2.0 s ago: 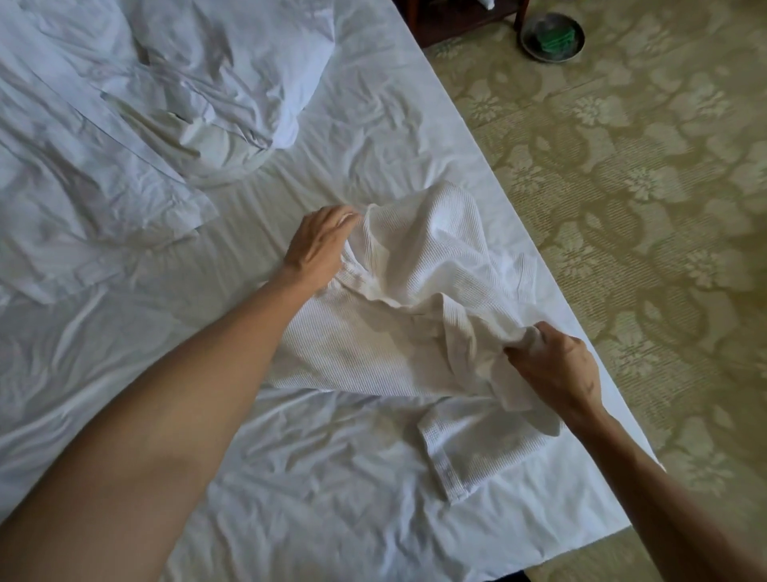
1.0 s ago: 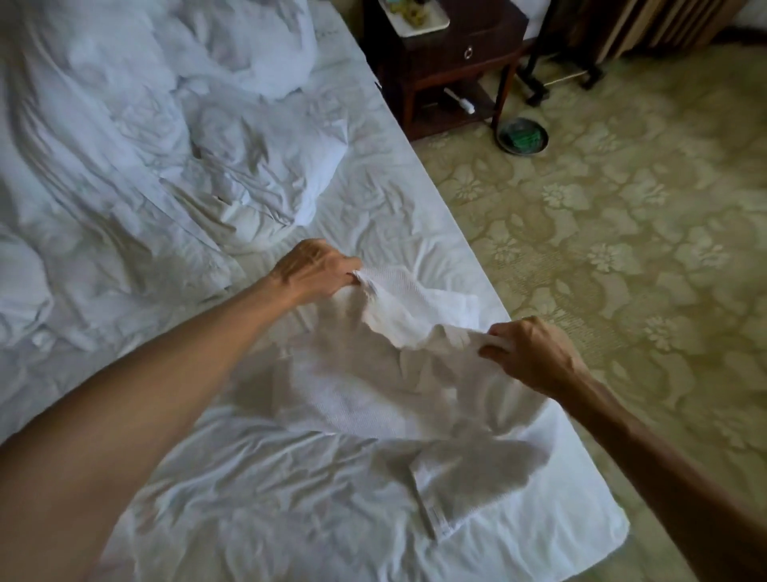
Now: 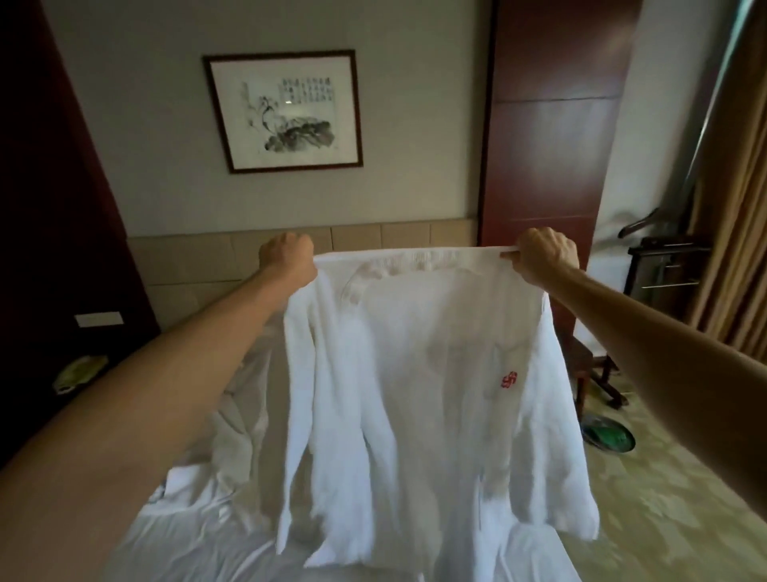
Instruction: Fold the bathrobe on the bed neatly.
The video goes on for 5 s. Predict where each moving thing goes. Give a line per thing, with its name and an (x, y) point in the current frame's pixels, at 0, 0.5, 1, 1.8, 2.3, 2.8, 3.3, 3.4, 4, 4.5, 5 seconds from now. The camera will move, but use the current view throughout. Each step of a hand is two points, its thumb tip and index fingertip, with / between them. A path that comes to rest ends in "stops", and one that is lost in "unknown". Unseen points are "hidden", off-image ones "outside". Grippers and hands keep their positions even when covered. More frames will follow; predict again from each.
white bathrobe with red logo: (425, 402) (393, 361) (414, 348) (428, 473) (421, 538) outside outside outside outside outside outside
left hand: (304, 264)/(300, 259) (259, 220)/(246, 223) (248, 156)/(270, 171) (320, 290)/(329, 299) (330, 450)/(341, 453) outside (351, 572)/outside (352, 577)/outside (491, 549)/(482, 558) (447, 529)/(419, 520) outside
right hand: (504, 253)/(523, 254) (538, 190)/(542, 201) (557, 149)/(533, 176) (473, 285)/(464, 298) (473, 436)/(467, 439) outside outside outside outside (495, 576)/(508, 571) (491, 571)/(492, 564)

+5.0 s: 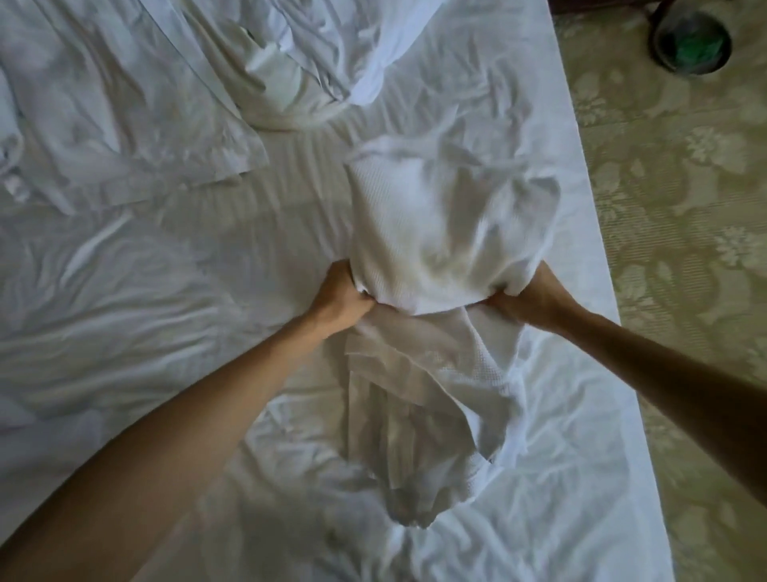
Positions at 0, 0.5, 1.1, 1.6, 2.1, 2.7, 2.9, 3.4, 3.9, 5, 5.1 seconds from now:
white bathrobe with red logo: (441, 312) (437, 428) (436, 411) (313, 437) outside outside outside outside outside stops
white bathrobe with dark logo: outside outside outside outside outside outside outside outside outside (35, 93) (27, 101)
left hand: (381, 294)/(376, 286) (379, 397)/(380, 384) (421, 416)/(381, 385) (219, 510)/(199, 445) outside outside outside outside outside outside outside
right hand: (476, 279)/(479, 264) (540, 459)/(498, 424) (466, 425)/(467, 416) (289, 491)/(316, 454) outside outside outside outside outside outside outside

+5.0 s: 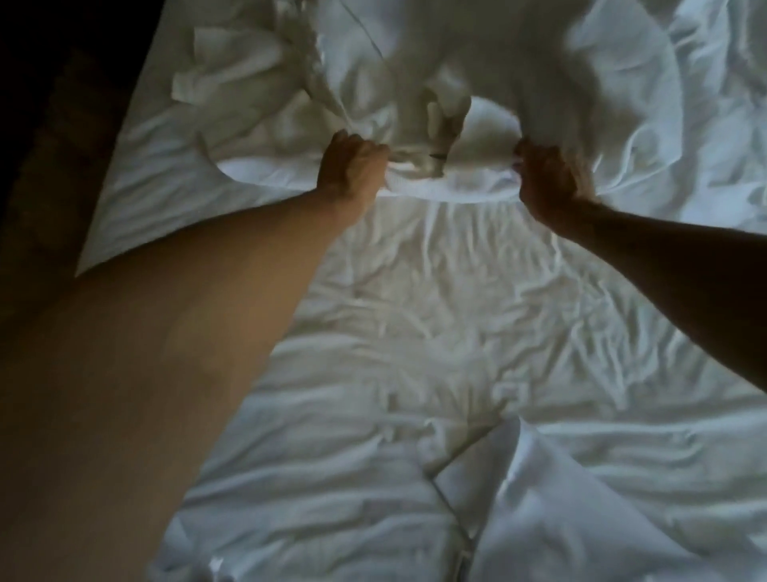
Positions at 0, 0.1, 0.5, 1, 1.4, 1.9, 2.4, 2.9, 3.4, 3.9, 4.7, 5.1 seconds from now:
white bathrobe with dark logo: (455, 96) (450, 103) (451, 235) (449, 308) (443, 288) (398, 269) outside (525, 347) (459, 397) (446, 385) (442, 382) (450, 374)
left hand: (369, 167)/(370, 159) (369, 196)/(366, 188) (389, 408)/(363, 407) (352, 532)/(323, 503) (318, 494)/(308, 483) outside unknown
right hand: (523, 162)/(522, 160) (515, 172)/(522, 181) (533, 410)/(519, 406) (525, 539)/(514, 533) (315, 427)/(287, 407) unknown

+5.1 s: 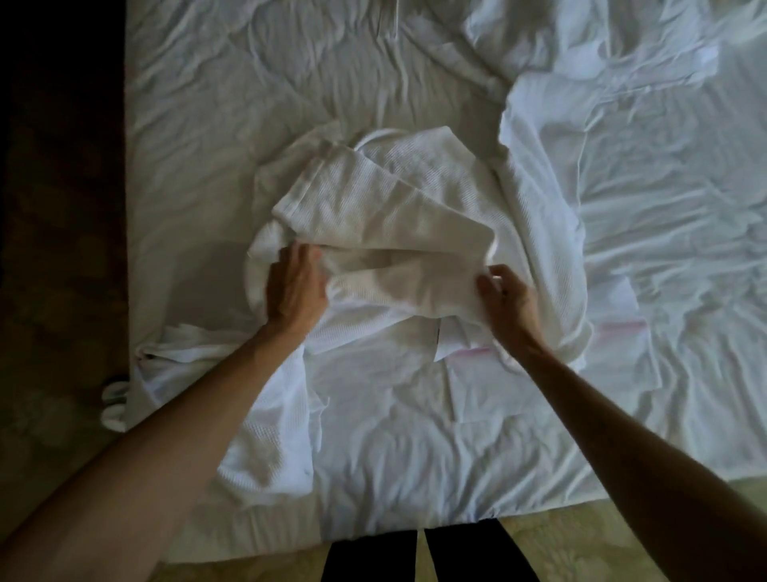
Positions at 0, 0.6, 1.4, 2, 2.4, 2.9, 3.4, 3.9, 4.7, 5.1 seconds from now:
white bathrobe with dark logo: (419, 240) (438, 242) (456, 253) (442, 246) (429, 242) (421, 237) (425, 246) (500, 106) hidden hidden
left hand: (318, 280)/(315, 260) (419, 303)/(441, 302) (376, 340)/(391, 332) (286, 284)/(298, 268) (284, 271)/(288, 265) (316, 269)/(309, 239) (323, 236)/(320, 233) outside unknown
right hand: (480, 276)/(478, 280) (588, 324)/(550, 297) (594, 323)/(606, 297) (520, 290)/(523, 268) (520, 176)/(520, 173) (454, 218)/(459, 210) (503, 213)/(517, 213) outside unknown

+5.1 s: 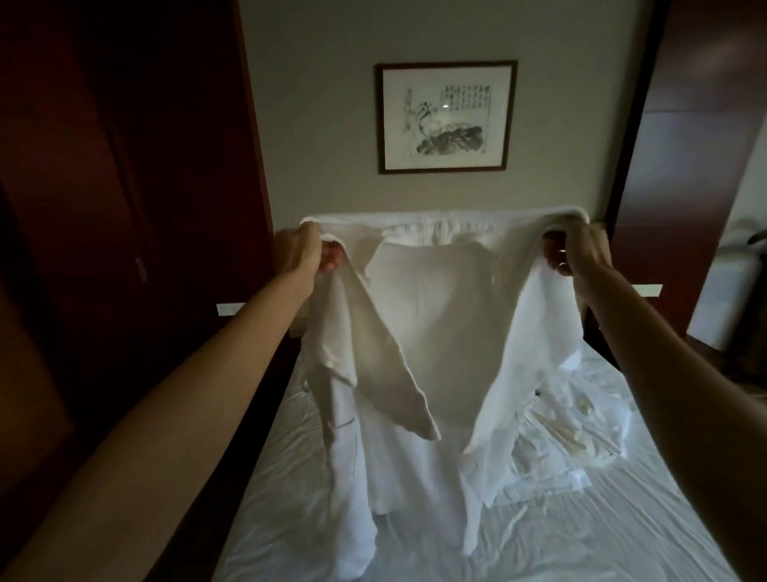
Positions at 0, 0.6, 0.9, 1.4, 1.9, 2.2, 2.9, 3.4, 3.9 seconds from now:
white bathrobe with dark logo: (437, 360) (433, 410) (432, 430) (429, 460) (426, 535) (423, 564) outside outside outside

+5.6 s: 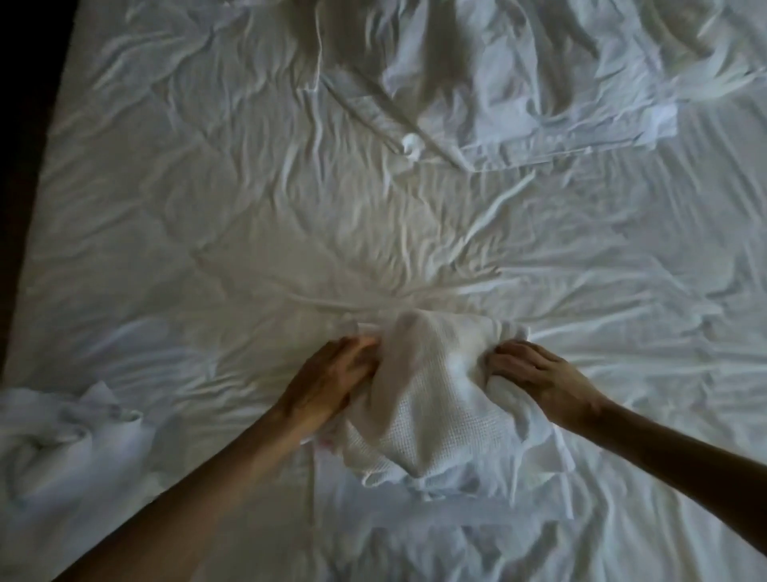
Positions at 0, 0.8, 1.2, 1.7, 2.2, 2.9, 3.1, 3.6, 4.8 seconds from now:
white bathrobe with dark logo: (437, 402) (451, 402) (447, 407) (436, 364) (438, 363) (228, 560) outside outside (24, 496)
left hand: (372, 358)/(382, 343) (426, 382)/(388, 362) (412, 386)/(391, 359) (401, 342)/(378, 344) (400, 334)/(391, 331) (117, 563)/(142, 490) outside outside (9, 536)/(25, 526)
right hand: (499, 377)/(487, 361) (485, 389)/(501, 354) (481, 394)/(486, 373) (457, 335)/(470, 317) (464, 321)/(457, 316) (257, 495)/(278, 440) outside unknown

